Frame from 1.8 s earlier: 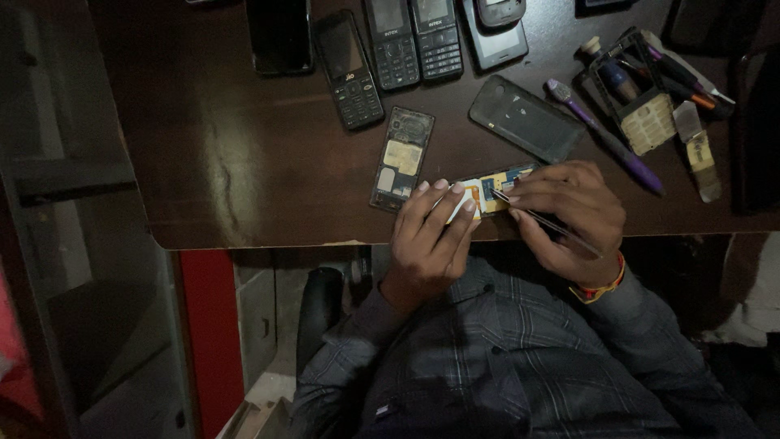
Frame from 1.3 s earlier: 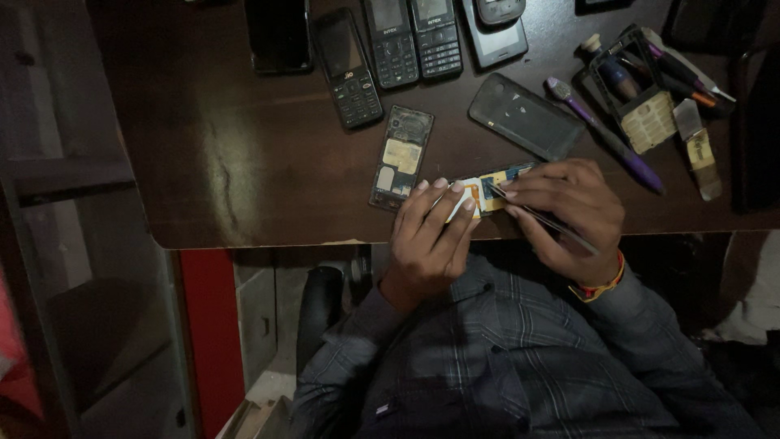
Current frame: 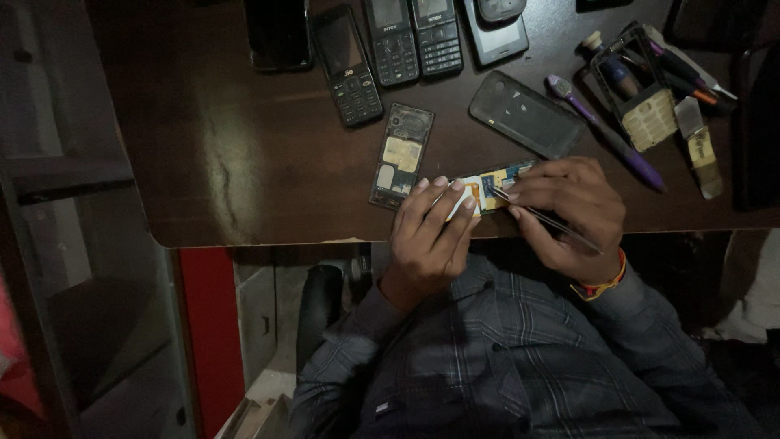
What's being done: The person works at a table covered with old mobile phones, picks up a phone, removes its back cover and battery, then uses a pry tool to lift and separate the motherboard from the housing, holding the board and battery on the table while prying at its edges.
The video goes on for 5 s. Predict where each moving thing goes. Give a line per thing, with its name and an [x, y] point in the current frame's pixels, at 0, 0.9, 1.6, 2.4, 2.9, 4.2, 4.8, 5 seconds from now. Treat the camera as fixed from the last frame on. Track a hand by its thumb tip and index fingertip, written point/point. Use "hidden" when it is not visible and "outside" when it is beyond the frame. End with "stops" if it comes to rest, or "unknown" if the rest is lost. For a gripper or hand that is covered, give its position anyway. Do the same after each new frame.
metal tweezers: [546, 218] [545, 219] [547, 217] [547, 216] [565, 209] [570, 213] [566, 209] [567, 207]
right hand: [513, 205]/[516, 198] [511, 207]/[514, 199] [513, 204]/[516, 195] [515, 206]/[517, 195] [527, 204]/[530, 187] [531, 207]/[531, 197] [532, 204]/[532, 193] [533, 203]/[532, 190]

